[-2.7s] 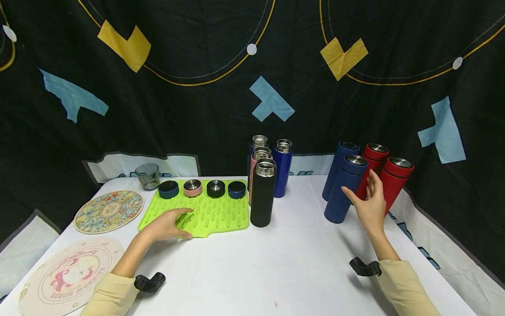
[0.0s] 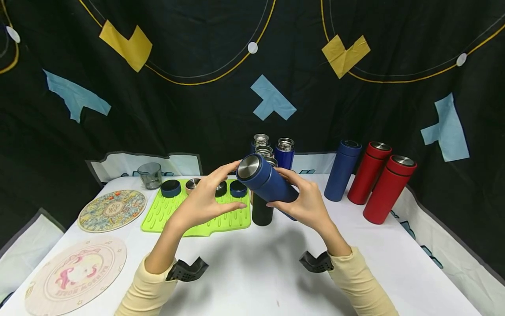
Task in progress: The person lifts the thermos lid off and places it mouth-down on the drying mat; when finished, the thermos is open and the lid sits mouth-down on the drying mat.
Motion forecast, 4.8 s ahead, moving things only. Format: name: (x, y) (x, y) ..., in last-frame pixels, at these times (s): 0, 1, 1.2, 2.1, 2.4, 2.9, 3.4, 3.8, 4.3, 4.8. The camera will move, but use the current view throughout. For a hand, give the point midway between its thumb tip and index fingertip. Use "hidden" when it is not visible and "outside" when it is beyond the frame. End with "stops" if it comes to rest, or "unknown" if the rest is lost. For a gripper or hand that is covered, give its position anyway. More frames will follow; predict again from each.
navy blue thermos body: (277, 189) (271, 204) (270, 205) (275, 204) (276, 203) (279, 201) (277, 203) (280, 202) stops
blue lid with steel top: (252, 170) (235, 198) (236, 199) (235, 196) (238, 197) stops
left hand: (237, 183) (235, 201) (235, 202) (235, 195) (237, 198) (236, 192) (238, 198) stops
right hand: (266, 187) (254, 203) (253, 204) (256, 204) (258, 204) (259, 200) stops

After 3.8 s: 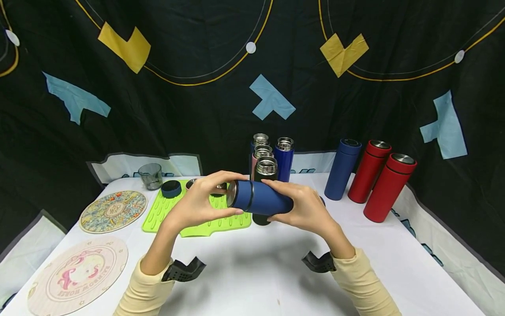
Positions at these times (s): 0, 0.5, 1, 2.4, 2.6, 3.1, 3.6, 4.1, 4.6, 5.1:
navy blue thermos body: (279, 201) (281, 199) (281, 199) (284, 196) (282, 199) (282, 197) (281, 190) (296, 179) (299, 178) (294, 179)
blue lid with steel top: (239, 195) (239, 193) (239, 194) (241, 190) (241, 194) (240, 190) (231, 183) (218, 183) (193, 189) (167, 198)
left hand: (238, 195) (237, 194) (238, 195) (237, 188) (239, 194) (237, 190) (229, 184) (215, 183) (192, 187) (168, 196)
right hand: (260, 201) (260, 199) (260, 199) (262, 197) (263, 200) (263, 197) (270, 190) (285, 172) (291, 172) (289, 172)

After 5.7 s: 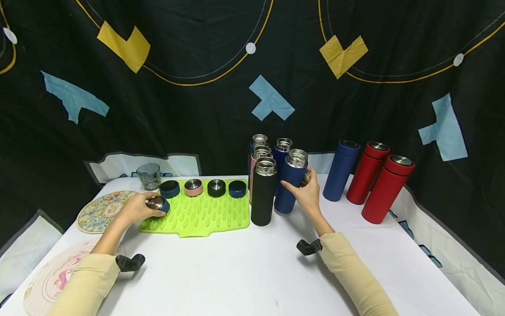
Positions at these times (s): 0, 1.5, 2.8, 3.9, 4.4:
navy blue thermos body: (290, 182) (288, 168) stops
left hand: (158, 204) (172, 206) (189, 226) (189, 222) (197, 214)
right hand: (286, 173) (281, 177) (340, 163) (336, 167) (334, 172)

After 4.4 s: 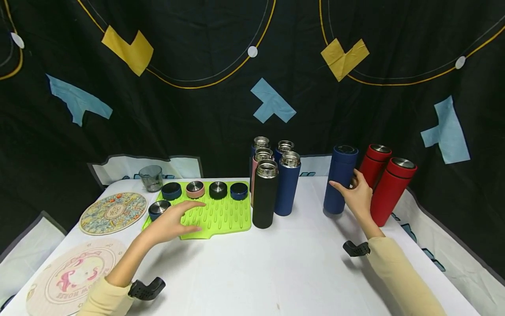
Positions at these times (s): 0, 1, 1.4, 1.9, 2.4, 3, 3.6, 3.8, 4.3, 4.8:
navy blue thermos body: (339, 183) (300, 204) (281, 199) (270, 196) (272, 197) (273, 197) (282, 193) (277, 199) (276, 201) (282, 196)
blue lid with black top: (345, 154) (285, 180) (257, 186) (237, 188) (236, 191) (237, 195) (236, 188) (238, 195) (238, 197) (236, 190)
left hand: (198, 216) (220, 192) (238, 188) (238, 188) (237, 193) (238, 196) (236, 187) (240, 195) (239, 199) (237, 190)
right hand: (336, 174) (292, 200) (271, 198) (257, 195) (257, 196) (259, 197) (259, 194) (260, 199) (260, 201) (260, 196)

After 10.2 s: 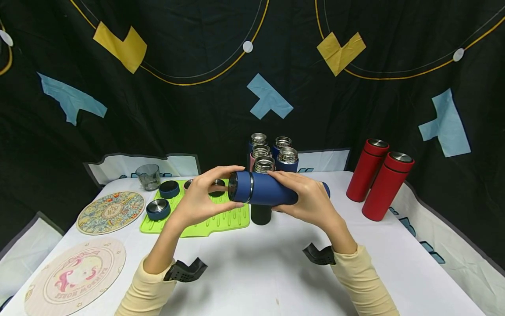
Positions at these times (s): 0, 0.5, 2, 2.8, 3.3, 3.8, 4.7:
navy blue thermos body: (285, 190) (287, 184) (317, 169) (315, 165) (309, 166) (304, 166) (302, 167)
blue lid with black top: (240, 186) (234, 179) (196, 194) (186, 205) (186, 207) stops
left hand: (236, 187) (229, 179) (194, 193) (185, 203) (184, 205) stops
right hand: (265, 192) (267, 186) (310, 164) (311, 158) (306, 158) (299, 160) (298, 168)

